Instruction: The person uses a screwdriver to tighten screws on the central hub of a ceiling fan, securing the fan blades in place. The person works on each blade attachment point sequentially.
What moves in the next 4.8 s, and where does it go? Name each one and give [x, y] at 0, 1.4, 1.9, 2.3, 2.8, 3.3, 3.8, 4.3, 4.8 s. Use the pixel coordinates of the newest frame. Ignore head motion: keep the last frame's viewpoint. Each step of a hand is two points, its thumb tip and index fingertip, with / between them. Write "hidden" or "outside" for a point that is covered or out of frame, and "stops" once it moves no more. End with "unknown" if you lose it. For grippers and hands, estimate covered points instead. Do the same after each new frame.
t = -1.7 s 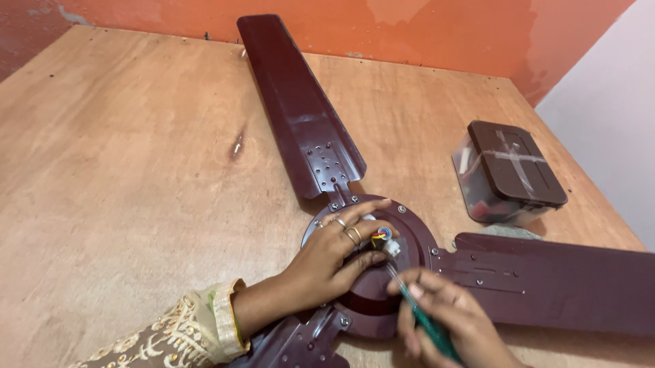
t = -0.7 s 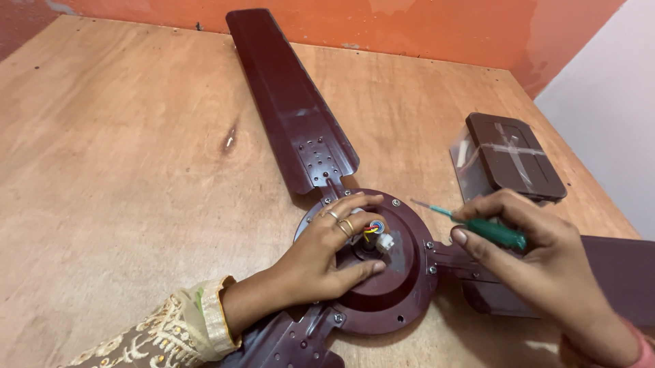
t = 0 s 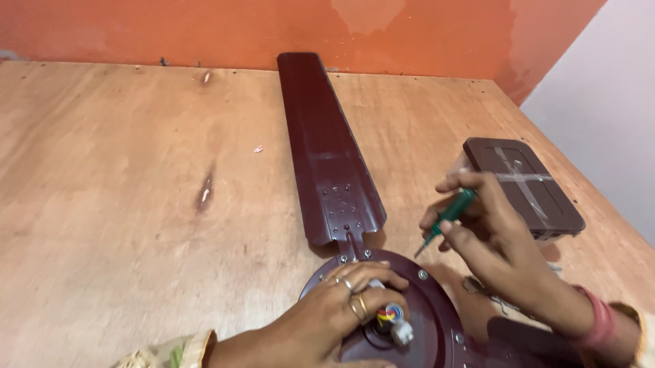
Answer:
green screwdriver: [447, 218] [457, 247] [453, 253] [461, 250] [456, 250] [458, 245] stops
left hand: outside/[399, 307] outside/[405, 318] stops
right hand: [448, 227]/[445, 190] [457, 258]/[455, 209] [461, 256]/[463, 226] [471, 245]/[479, 217] [470, 246]/[474, 220] [485, 245]/[480, 220] [485, 248]/[481, 222] [474, 241]/[483, 208] [472, 241]/[468, 211]

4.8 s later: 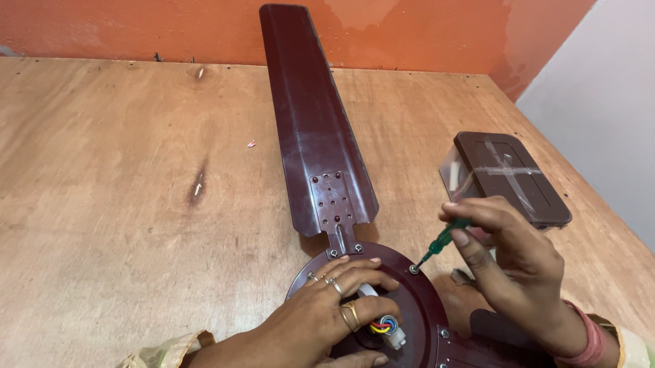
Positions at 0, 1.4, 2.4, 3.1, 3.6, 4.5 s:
green screwdriver: [444, 239] [438, 242] [442, 247] [444, 246] [440, 253] [435, 267]
right hand: [457, 237]/[452, 207] [455, 245]/[450, 217] [450, 255]/[453, 228] [460, 252]/[452, 223] [448, 260]/[447, 235] [445, 279]/[432, 249]

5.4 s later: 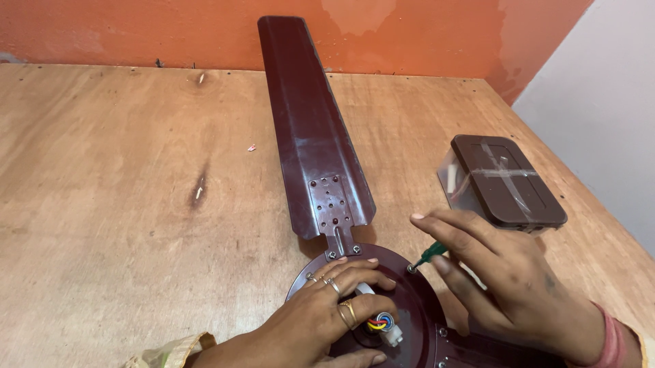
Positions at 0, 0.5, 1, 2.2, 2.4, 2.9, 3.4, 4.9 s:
green screwdriver: [432, 252] [430, 247] [426, 251] [437, 257] [434, 250] [424, 248] [425, 255] [418, 257]
maroon three-blade ceiling fan: [365, 317] [365, 317] [364, 317] [363, 333] [360, 336] stops
left hand: [380, 365]/[391, 314] [380, 364]/[390, 315] [381, 365]/[390, 316] [375, 354]/[382, 303] [372, 356]/[382, 304] [375, 362]/[385, 311] stops
right hand: [437, 266]/[423, 220] [434, 260]/[423, 218] [452, 248]/[423, 218] [431, 240]/[442, 248] [416, 245]/[449, 245] [434, 251]/[426, 212] [442, 255]/[424, 219] [430, 260]/[421, 234]

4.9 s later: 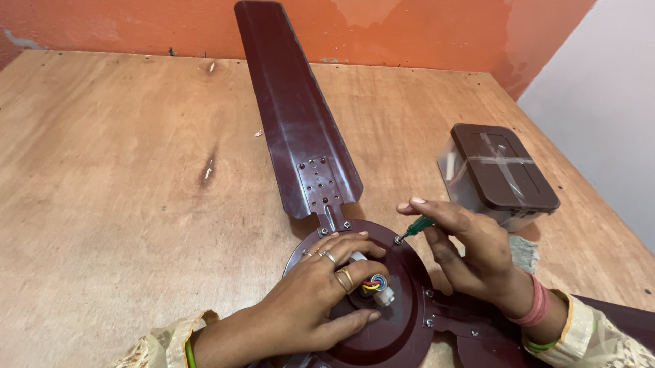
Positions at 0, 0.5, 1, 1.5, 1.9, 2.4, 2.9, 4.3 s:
green screwdriver: [418, 226] [424, 224] [413, 231] [414, 233] [404, 239] [408, 238] [408, 238] [410, 227]
right hand: [430, 230]/[421, 203] [416, 233]/[425, 205] [406, 242]/[419, 205] [415, 241]/[412, 215] [402, 249]/[398, 225] [412, 244]/[403, 217] [428, 249]/[401, 215] [425, 233]/[406, 215]

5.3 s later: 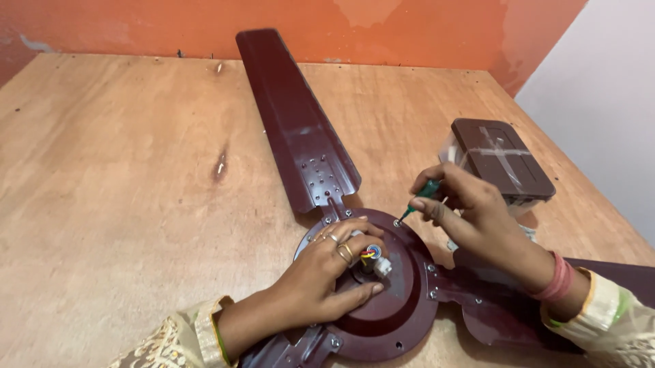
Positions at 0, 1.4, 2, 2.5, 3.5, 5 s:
green screwdriver: [422, 197] [412, 198] [406, 200] [413, 198] [547, 259] [416, 202]
left hand: [377, 292]/[378, 248] [376, 291]/[380, 248] [376, 289]/[378, 244] [376, 293]/[378, 245] [321, 287]/[302, 212] [341, 358]/[328, 258]
right hand: [416, 203]/[418, 186] [420, 209]/[402, 171] [414, 206]/[399, 188] [421, 199]/[409, 178] [558, 276]/[535, 218] [418, 217]/[412, 194]

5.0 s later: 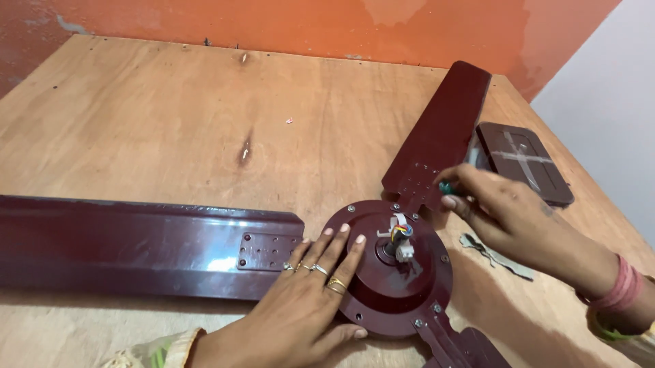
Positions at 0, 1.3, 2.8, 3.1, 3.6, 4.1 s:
green screwdriver: [445, 189] [366, 169] [354, 170] [357, 177] [354, 169] [355, 170]
maroon three-blade ceiling fan: [385, 266] [381, 248] stops
left hand: [366, 334]/[357, 239] [372, 289]/[378, 258] [365, 297]/[378, 256] stops
right hand: [447, 203]/[441, 182] [375, 169]/[371, 152] [354, 180]/[341, 152] [359, 183]/[354, 166] [365, 180]/[343, 150] [368, 168]/[353, 147]

